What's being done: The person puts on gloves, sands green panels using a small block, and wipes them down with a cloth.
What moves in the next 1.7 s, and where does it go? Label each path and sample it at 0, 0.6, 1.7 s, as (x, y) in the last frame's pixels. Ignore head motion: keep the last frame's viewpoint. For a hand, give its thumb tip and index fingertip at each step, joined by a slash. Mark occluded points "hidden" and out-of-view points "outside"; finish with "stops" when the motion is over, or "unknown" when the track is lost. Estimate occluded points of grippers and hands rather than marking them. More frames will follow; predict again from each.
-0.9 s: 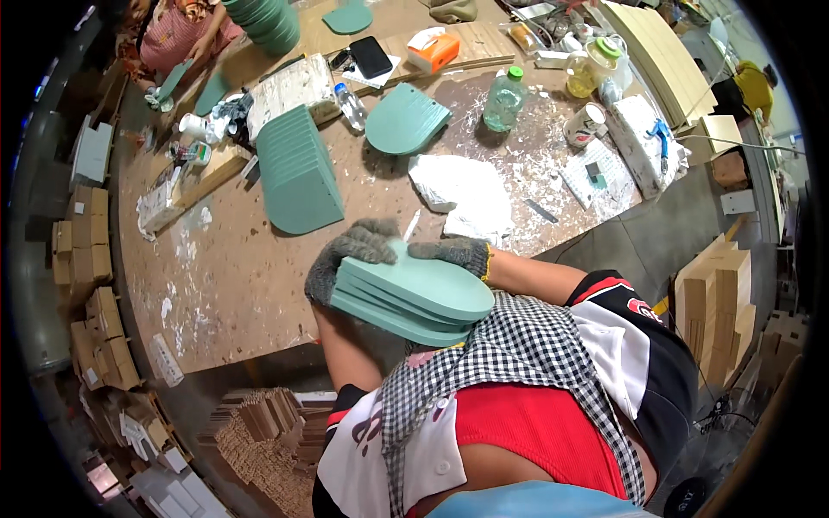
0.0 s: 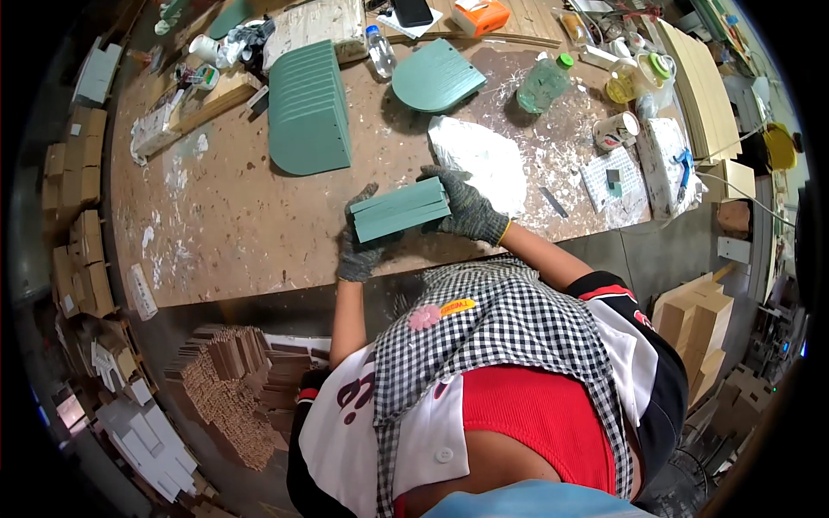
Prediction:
small stack of green panels: (400, 211) (403, 210) (399, 178)
left hand: (402, 227)/(373, 192) (403, 238)/(362, 187) (382, 191)/(360, 166)
right hand: (425, 232)/(421, 173) (426, 227)/(426, 162) (429, 193)/(433, 154)

